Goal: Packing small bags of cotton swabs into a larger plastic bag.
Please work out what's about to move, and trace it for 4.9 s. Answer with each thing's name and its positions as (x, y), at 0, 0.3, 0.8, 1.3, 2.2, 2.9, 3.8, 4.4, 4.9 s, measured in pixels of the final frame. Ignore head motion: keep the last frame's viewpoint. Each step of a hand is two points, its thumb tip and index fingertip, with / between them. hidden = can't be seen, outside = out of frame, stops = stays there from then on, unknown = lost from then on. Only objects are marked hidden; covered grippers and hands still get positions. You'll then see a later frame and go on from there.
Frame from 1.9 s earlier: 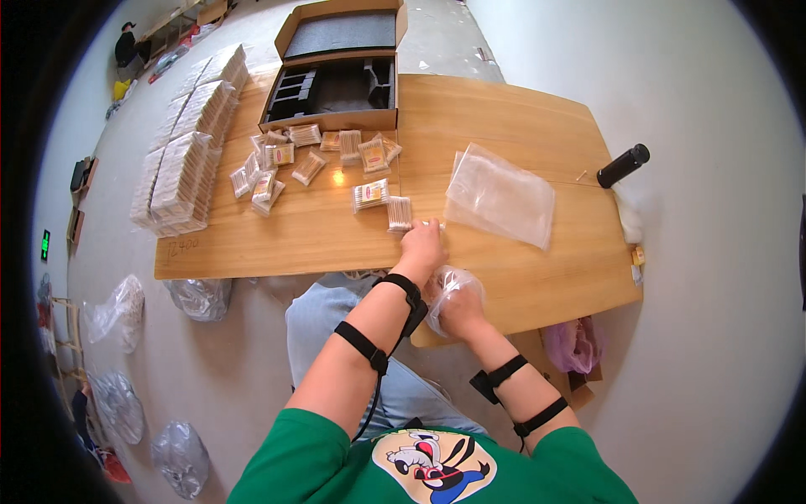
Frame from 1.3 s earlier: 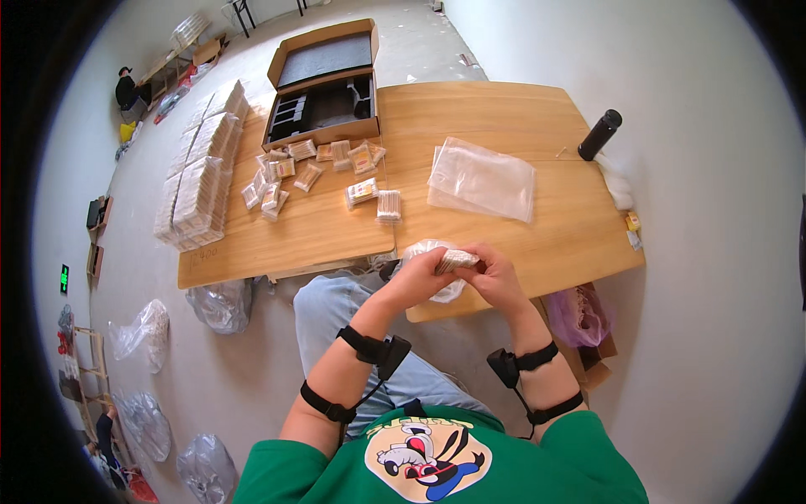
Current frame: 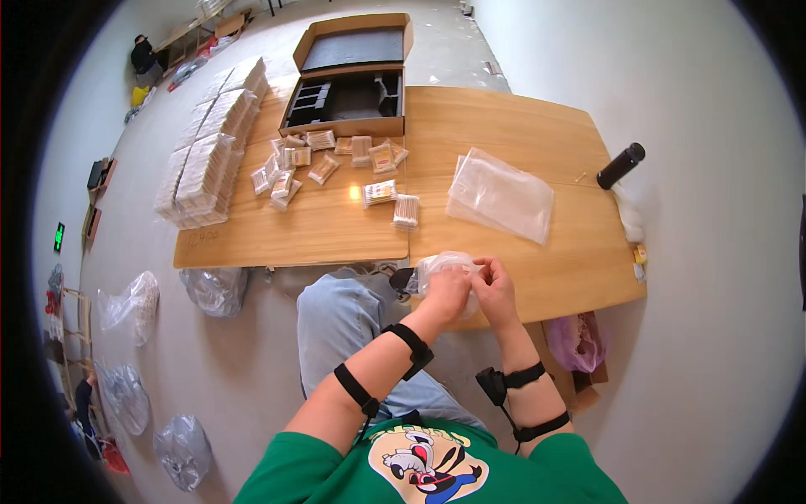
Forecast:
large clear plastic bag: (448, 280) (446, 280) (460, 271) (464, 272) (470, 291) (468, 292) (464, 298) (456, 290) (462, 291)
small cotton swab pack: (405, 210) (405, 210) (407, 205) (427, 213) hidden hidden hidden hidden hidden
small cotton swab pack: (379, 192) (379, 192) (379, 192) (379, 192) (379, 192) (379, 192) (457, 260) (470, 291) (465, 280)
left hand: (465, 286)/(465, 281) (468, 288)/(469, 286) (424, 225)/(430, 212) (414, 215)/(419, 202) (449, 285)/(443, 284) (439, 268)/(435, 268) (439, 268)/(446, 252) (455, 302)/(459, 292) (464, 308)/(480, 284)
right hand: (472, 275)/(475, 265) (486, 265)/(491, 259) (493, 261)/(498, 253) (516, 272)/(529, 257) (459, 290)/(456, 276) (454, 301)/(454, 283) (475, 307)/(470, 295) (483, 301)/(480, 287) (492, 275)/(491, 278)

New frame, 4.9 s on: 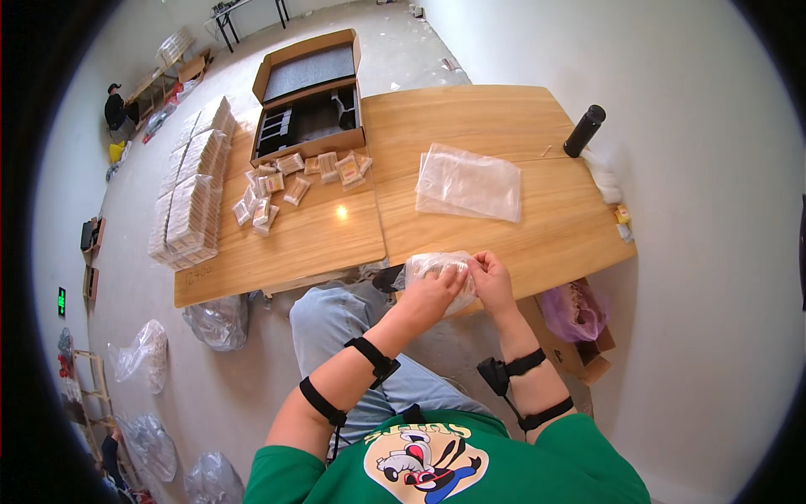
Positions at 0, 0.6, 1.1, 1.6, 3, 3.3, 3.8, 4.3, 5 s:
large clear plastic bag: (441, 280) (441, 282) (457, 281) (460, 290) (447, 276) (447, 279) (447, 280) (440, 280) (438, 267)
small cotton swab pack: (262, 213) (262, 213) (262, 213) (287, 220) (434, 280) hidden hidden hidden hidden
small cotton swab pack: (242, 212) (242, 212) (242, 212) (242, 212) (242, 212) (242, 212) (242, 212) (341, 210) (439, 264)
small cotton swab pack: (270, 220) (270, 220) (270, 220) (295, 231) (343, 240) stops
small cotton swab pack: (272, 183) (272, 183) (272, 183) (292, 184) (343, 178) stops
left hand: (447, 296)/(458, 270) (462, 287)/(460, 279) (314, 194)/(312, 185) (294, 198)/(278, 190) (419, 277)/(412, 271) (423, 281)/(417, 272) (414, 258)/(407, 249) (335, 215)/(333, 212) (452, 286)/(453, 281)
right hand: (468, 259)/(468, 263) (463, 263)/(464, 263) (495, 262)/(497, 261) (499, 266)/(502, 266) (452, 281)/(450, 275) (433, 288)/(429, 280) (425, 291)/(427, 272) (429, 292)/(428, 279) (470, 269)/(472, 272)

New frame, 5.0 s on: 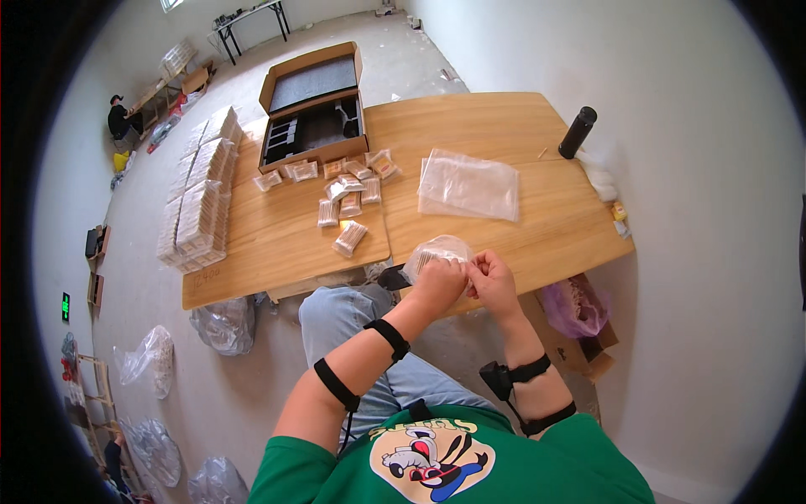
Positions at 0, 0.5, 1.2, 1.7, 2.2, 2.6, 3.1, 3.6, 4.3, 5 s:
large clear plastic bag: (440, 262) (445, 270) (449, 267) (444, 266) (447, 272) (457, 274) (450, 277) (441, 266) (448, 260) (454, 273)
small cotton swab pack: (350, 237) (350, 237) (353, 230) (444, 251) (427, 272) hidden hidden hidden hidden hidden
small cotton swab pack: (327, 213) (327, 213) (327, 213) (327, 213) (327, 213) (327, 213) (332, 211) (326, 214) (448, 257) (442, 264)
left hand: (453, 281)/(454, 276) (457, 275)/(457, 270) (357, 239)/(353, 231) (421, 261)/(411, 241) (417, 258)/(410, 257) (449, 271)/(443, 273) (346, 227)/(339, 211) (308, 229)/(315, 216) (457, 288)/(464, 280) (400, 204)/(398, 212)
right hand: (469, 262)/(471, 266) (475, 254)/(476, 258) (516, 251)/(517, 247) (471, 263)/(466, 248) (434, 282)/(432, 270) (438, 278)/(439, 273) (435, 285)/(442, 283) (454, 283)/(458, 274) (481, 259)/(482, 260) (523, 256)/(520, 258)

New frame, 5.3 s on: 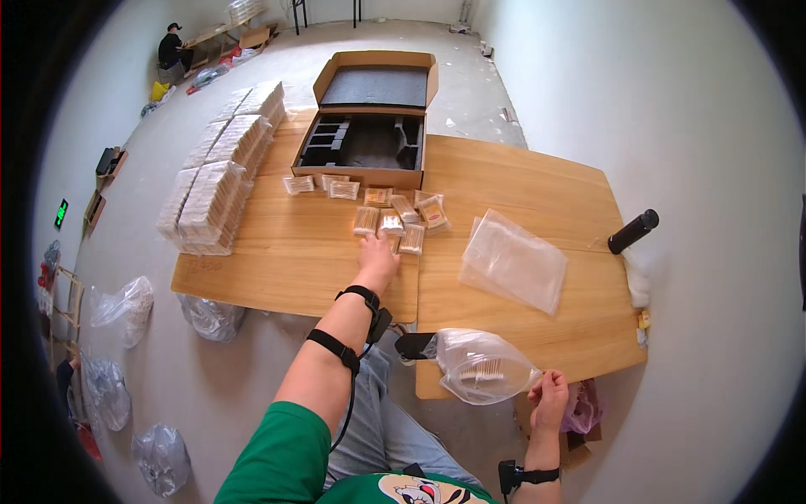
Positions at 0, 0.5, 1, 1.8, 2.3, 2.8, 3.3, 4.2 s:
small cotton swab pack: (388, 239) (448, 336) (477, 370) hidden hidden hidden hidden hidden
small cotton swab pack: (392, 222) (392, 222) (392, 222) (392, 222) (392, 222) (406, 256) (421, 285) (421, 285)
small cotton swab pack: (298, 185) (298, 185) (298, 185) (298, 185) (303, 185) (392, 221) (406, 236) (505, 378)
left hand: (398, 257)/(380, 233) (423, 335)/(442, 328) (450, 359)/(443, 343) (446, 324)/(446, 325) (310, 181)/(297, 178) (402, 238)/(401, 224) (392, 233)/(394, 241) (480, 372)/(482, 363)
right hand: (551, 370)/(547, 373) (522, 364)/(538, 338) (488, 376)/(486, 365) (466, 364)/(473, 341) (467, 385)/(475, 367) (462, 380)/(471, 364) (464, 372)/(467, 356) (512, 371)/(519, 355)

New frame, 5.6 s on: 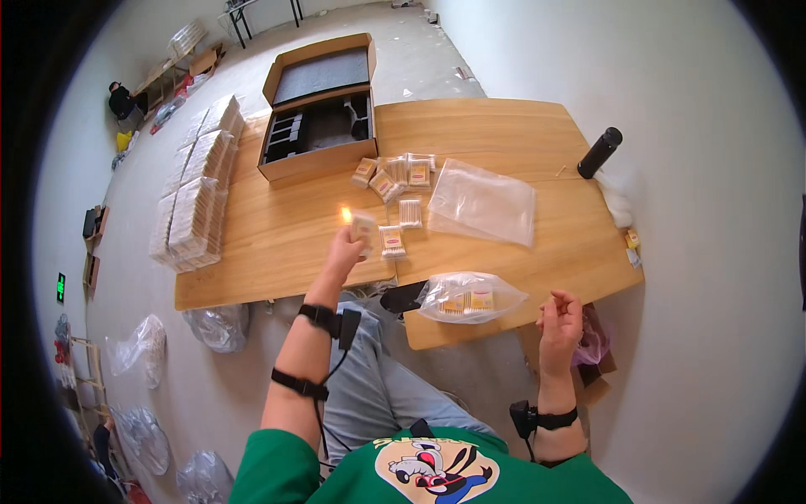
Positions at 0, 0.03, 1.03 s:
small cotton swab pack: (363, 229) (373, 226) (453, 310)
left hand: (367, 237)/(366, 228) (379, 231)/(379, 226) (444, 291)/(435, 292)
right hand: (546, 303)/(551, 292) (550, 305)/(557, 294) (451, 316)/(452, 304)

